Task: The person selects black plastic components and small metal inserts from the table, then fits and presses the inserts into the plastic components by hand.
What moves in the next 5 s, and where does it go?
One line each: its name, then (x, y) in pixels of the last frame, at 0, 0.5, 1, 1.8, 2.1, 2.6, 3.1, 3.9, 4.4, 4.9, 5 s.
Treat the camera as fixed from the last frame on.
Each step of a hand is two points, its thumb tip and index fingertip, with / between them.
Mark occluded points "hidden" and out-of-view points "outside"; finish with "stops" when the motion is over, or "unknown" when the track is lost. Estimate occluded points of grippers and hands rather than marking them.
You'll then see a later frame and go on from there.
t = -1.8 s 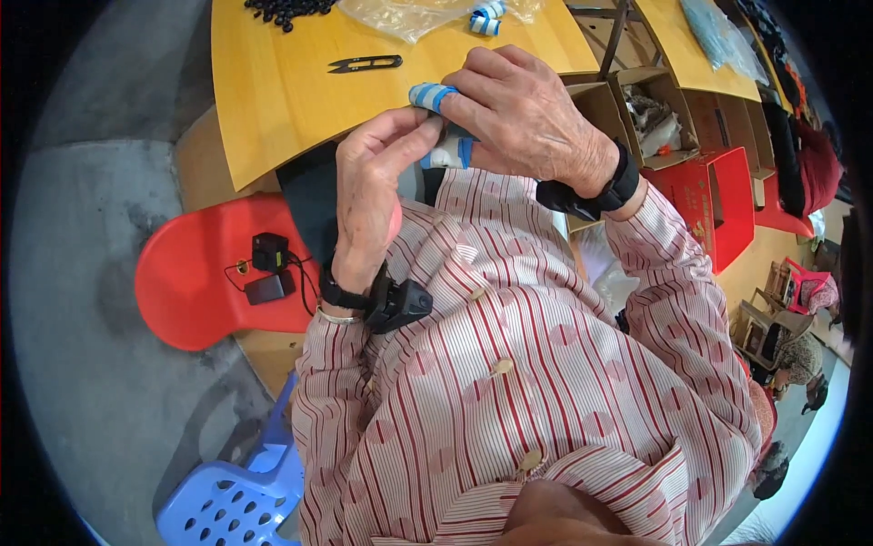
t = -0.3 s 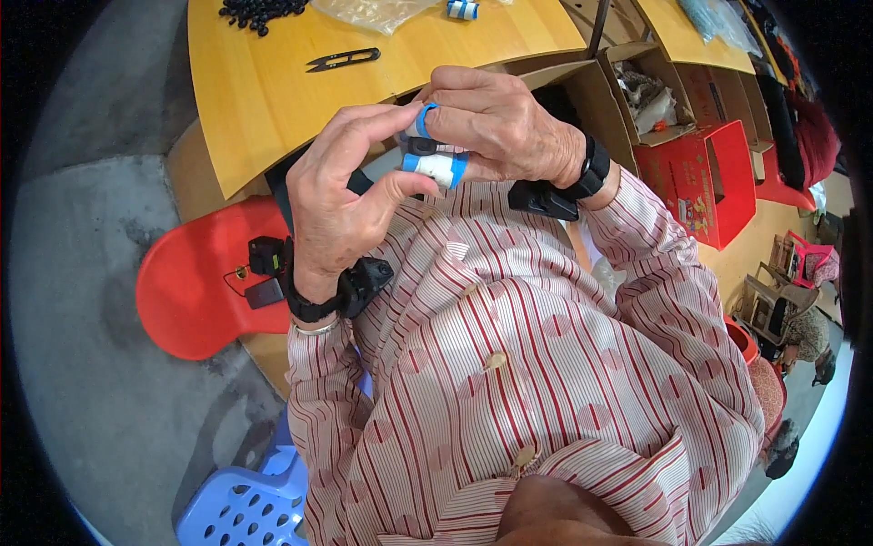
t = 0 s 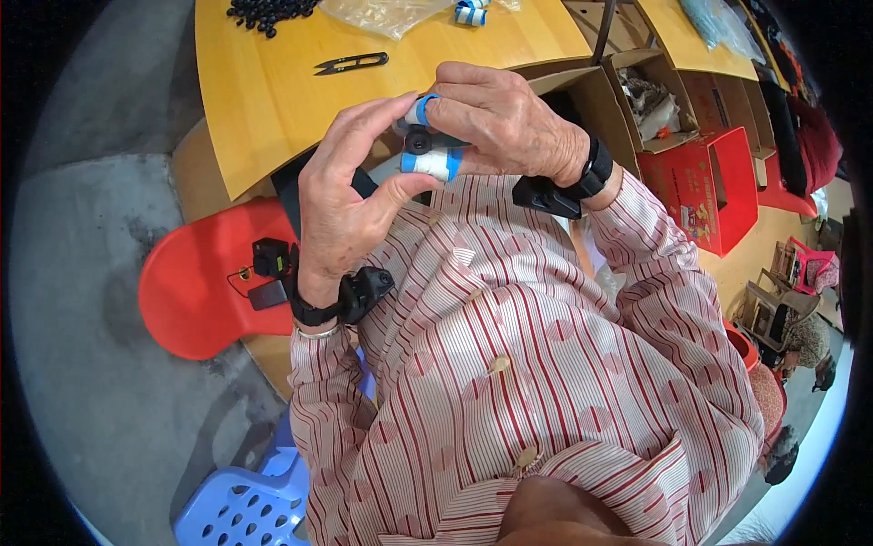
black plastic component: (419, 141) (440, 121) (602, 86) hidden hidden hidden hidden hidden hidden hidden hidden
black plastic component: hidden hidden hidden hidden (254, 39) (250, 33) (254, 50) (300, 73) (297, 71) (293, 68) (289, 69)
left hand: (435, 176)/(409, 101) (381, 174)/(367, 127) (328, 184)/(325, 154) (314, 112)/(314, 95) (274, 91)/(274, 86) (261, 40)/(254, 38) (273, 51)/(264, 49) (312, 80)/(307, 74) (312, 80)/(304, 74) (309, 79)/(300, 73) (305, 80)/(296, 75)
right hand: (436, 158)/(446, 126) (449, 134)/(466, 114) (605, 101)/(606, 84) (613, 147)/(609, 134) (587, 155)/(585, 144) (589, 184)/(580, 170) (583, 141)/(577, 128) outside outside stops

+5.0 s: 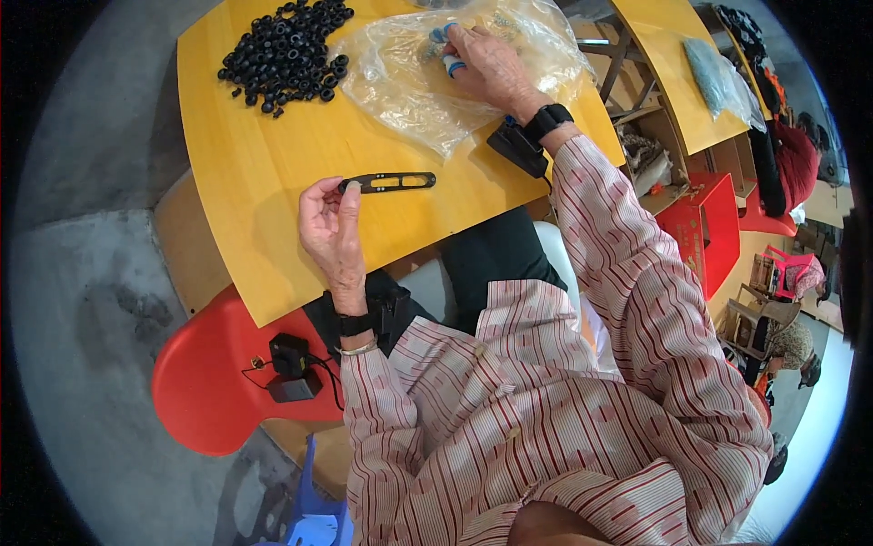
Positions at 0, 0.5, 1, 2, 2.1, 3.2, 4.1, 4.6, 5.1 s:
left hand: (353, 189)/(340, 179) (351, 189)/(337, 181) (343, 194)/(336, 181) (334, 207)/(347, 182) (335, 205)/(347, 180) (350, 193)/(358, 179) (329, 191)/(350, 180) (340, 193)/(351, 184) (360, 193)/(355, 174)
right hand: (458, 63)/(457, 47) (454, 62)/(455, 46) (402, 144)/(382, 103) (384, 178)/(373, 162) (388, 178)/(382, 162) (402, 185)/(378, 162) (403, 192)/(377, 175) (380, 174)/(355, 162) (313, 102)/(290, 93)

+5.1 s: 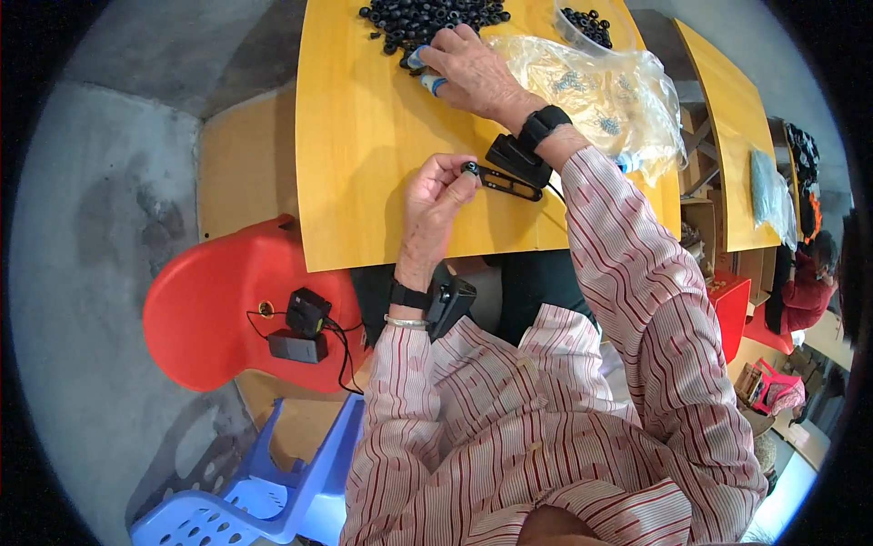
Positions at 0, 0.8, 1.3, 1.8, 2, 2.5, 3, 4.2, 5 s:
black plastic component: (469, 168) (443, 156) (439, 154) (439, 155) (439, 155) (450, 158) (468, 165) (474, 170) (488, 178)
small metal spring insert: (471, 165) (444, 154) (441, 152) (440, 153) (441, 153) (452, 155) (469, 164) hidden hidden
small black plastic plunger: hidden hidden hidden hidden hidden (469, 162) (488, 165) stops
left hand: (472, 179)/(471, 159) (445, 162)/(441, 147) (441, 158)/(437, 147) (442, 160)/(436, 147) (443, 160)/(438, 146) (452, 163)/(450, 149) (473, 176)/(468, 155) (481, 178)/(478, 162) (484, 187)/(489, 175)
right hand: (445, 77)/(428, 59) (472, 118)/(469, 102) (485, 185)/(479, 161) (490, 182)/(487, 159) (484, 186)/(482, 163) (486, 176)/(490, 157) (505, 175)/(505, 151) (499, 175)/(503, 152) (521, 191)/(513, 160)

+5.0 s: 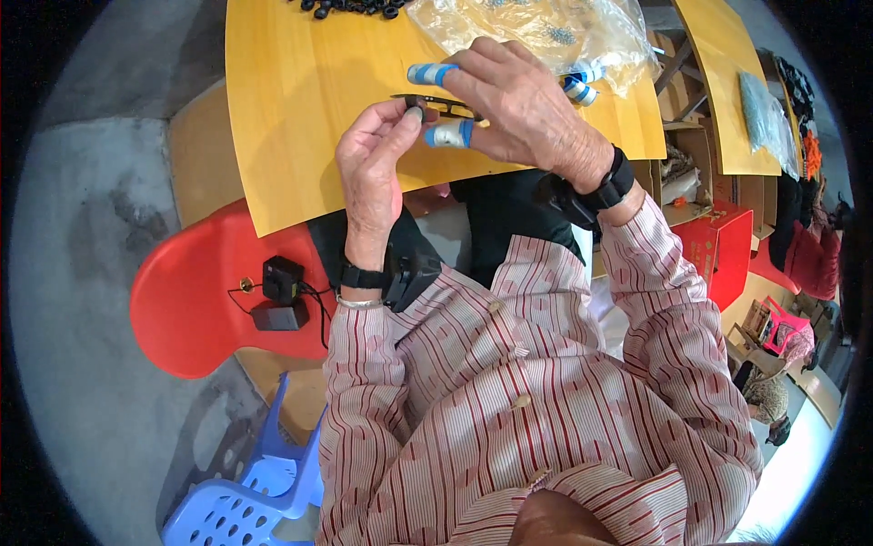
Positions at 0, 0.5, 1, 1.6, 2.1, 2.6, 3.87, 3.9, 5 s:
black plastic component: (415, 105) (442, 125) (455, 135) (455, 148) (452, 154) (449, 167) (452, 153) (450, 153) (457, 171)
small black plastic plunger: (415, 98) (440, 116) (457, 121) (457, 134) (453, 140) (449, 153) hidden hidden hidden
left hand: (410, 115)/(417, 103) (439, 130)/(442, 119) (443, 142)/(439, 113) (476, 184)/(450, 100) (480, 193)/(451, 112) (472, 196)/(444, 119) (462, 168)/(446, 151) (463, 170)/(445, 147) (492, 209)/(463, 124)
right hand: (458, 113)/(437, 80) (475, 137)/(455, 106) (461, 155)/(463, 110) (461, 175)/(463, 125) (456, 179)/(467, 138) (457, 185)/(464, 146) (476, 169)/(464, 132) (477, 169)/(465, 131) (472, 184)/(473, 153)

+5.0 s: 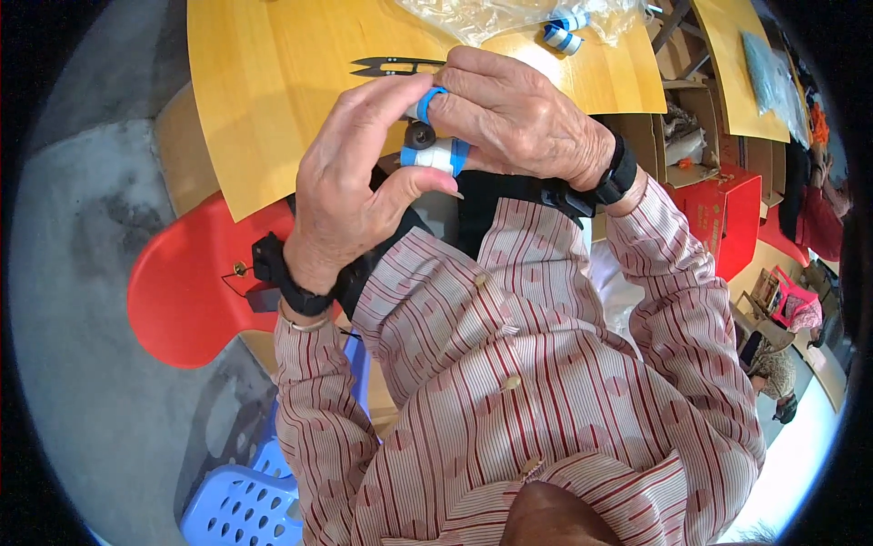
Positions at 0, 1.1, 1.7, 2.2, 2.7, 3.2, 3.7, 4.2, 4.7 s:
black plastic component: (420, 135) (422, 127) (426, 140) (441, 149) (440, 148) (444, 159) (443, 156) (432, 140) (412, 150)
left hand: (462, 175)/(420, 82) (419, 138)/(413, 131) (420, 148)/(433, 138) (437, 161)/(434, 156) (449, 174)/(426, 143) (460, 204)/(459, 108) (464, 195)/(459, 109) (432, 154)/(427, 131) (415, 163)/(417, 143)
right hand: (442, 148)/(438, 113) (449, 138)/(433, 105) (459, 116)/(429, 72) (465, 148)/(462, 122) (460, 156)/(462, 128) (451, 182)/(446, 138) (457, 173)/(464, 143) (463, 143)/(468, 126) (444, 67)/(435, 44)

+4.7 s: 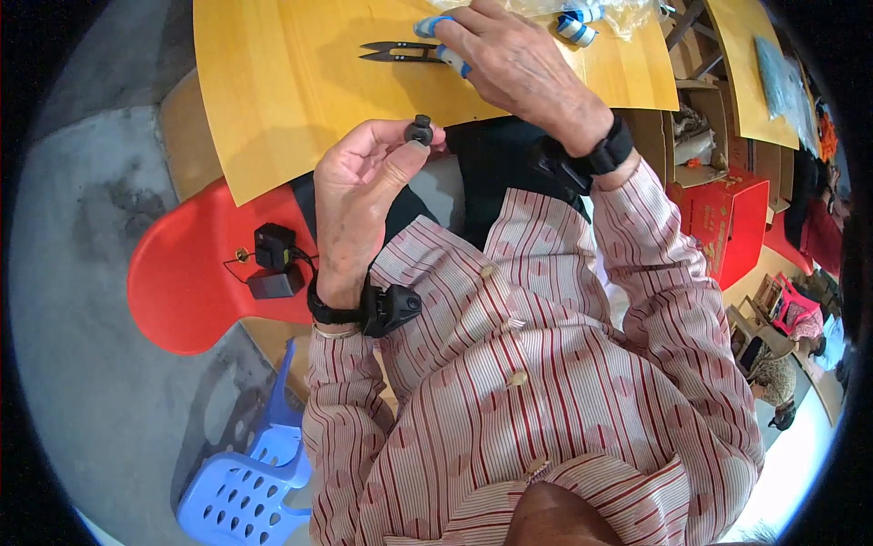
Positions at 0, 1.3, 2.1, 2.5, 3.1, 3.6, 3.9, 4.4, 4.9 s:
black plastic component: hidden hidden hidden hidden outside (274, 11) (320, 40) (322, 43) (328, 41)
left hand: (421, 147)/(424, 128) (397, 143)/(415, 137) (403, 130)/(416, 128) (339, 67)/(345, 70) outside (290, 9)/(274, 9) (329, 40)/(316, 36) (336, 41)/(320, 39) (340, 39)/(323, 37)
right hand: (453, 52)/(444, 29) (442, 157)/(438, 117) (455, 158)/(450, 116) (644, 127)/(653, 104) (657, 176)/(666, 160) (703, 122)/(711, 105) (581, 3)/outside outside outside

